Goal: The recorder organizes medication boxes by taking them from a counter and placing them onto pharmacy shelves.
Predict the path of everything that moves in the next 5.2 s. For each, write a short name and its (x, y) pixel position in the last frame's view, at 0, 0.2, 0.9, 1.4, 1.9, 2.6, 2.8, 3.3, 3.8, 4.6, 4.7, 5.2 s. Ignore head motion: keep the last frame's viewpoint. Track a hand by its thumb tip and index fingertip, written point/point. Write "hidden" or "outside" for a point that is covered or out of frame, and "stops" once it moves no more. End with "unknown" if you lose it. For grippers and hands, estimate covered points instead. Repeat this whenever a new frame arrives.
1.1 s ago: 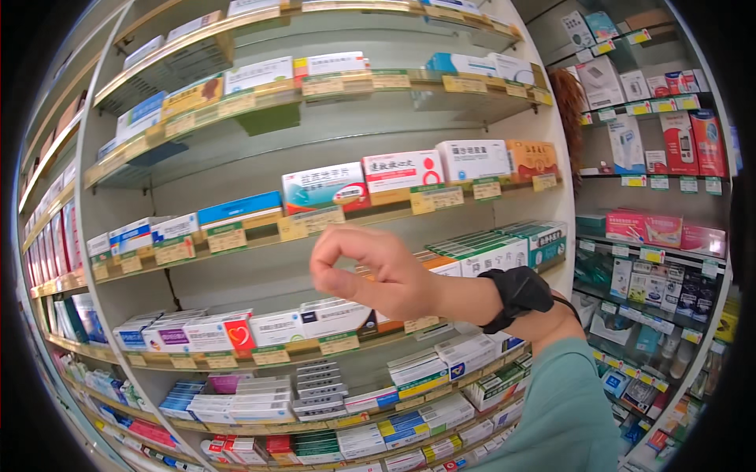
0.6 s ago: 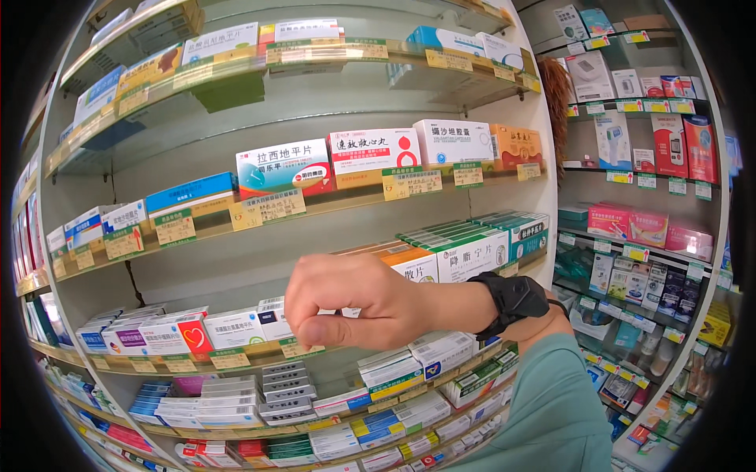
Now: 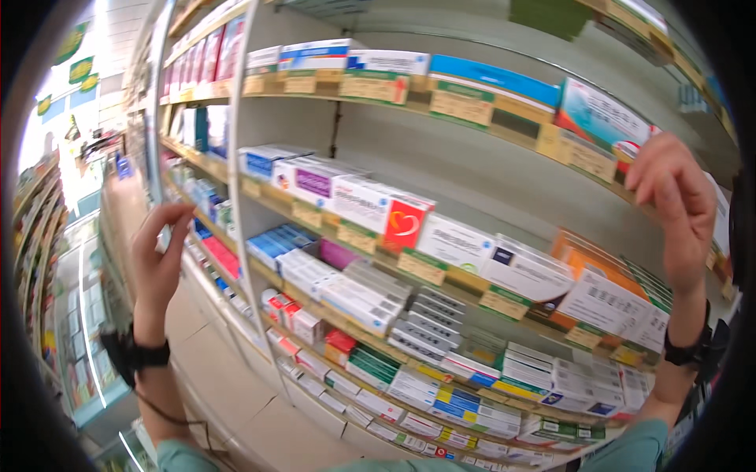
left hand: (182, 225)/(185, 215) (212, 181)/(214, 163) (253, 157)/(243, 138) (257, 165)/(246, 141) (259, 170)/(249, 143) (258, 169)/(247, 143) (258, 169)/(247, 142) (258, 169)/(248, 142) (258, 168)/(247, 142) (258, 166)/(246, 140) stops
right hand: (660, 186)/(645, 202) (642, 120)/(635, 148) outside outside outside outside outside outside outside outside outside (231, 226)/(231, 221)

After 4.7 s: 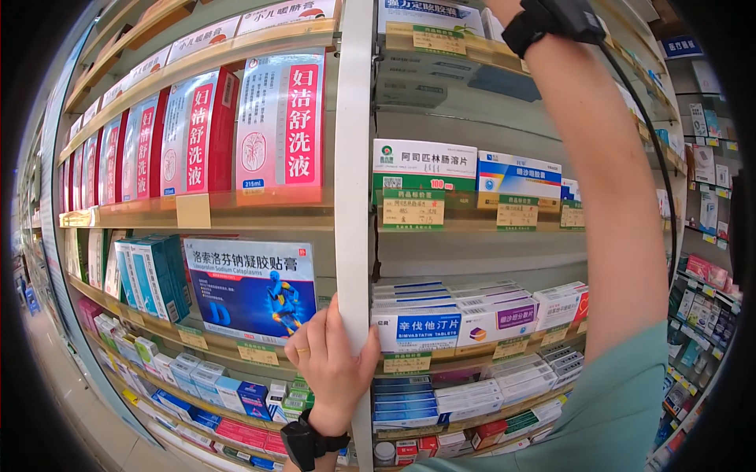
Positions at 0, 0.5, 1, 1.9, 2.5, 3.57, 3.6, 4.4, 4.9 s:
left hand: (371, 330)/(335, 298) (365, 325)/(333, 299) (371, 417)/(367, 403) (430, 271)/(409, 276) (514, 300)/(481, 268) (548, 310)/(545, 282) (549, 309)/(547, 282) (500, 423)/(475, 417) (474, 435)/(465, 432)
right hand: (417, 2)/(443, 13) (487, 414)/(487, 410) outside outside outside outside outside outside (604, 283)/(602, 271)

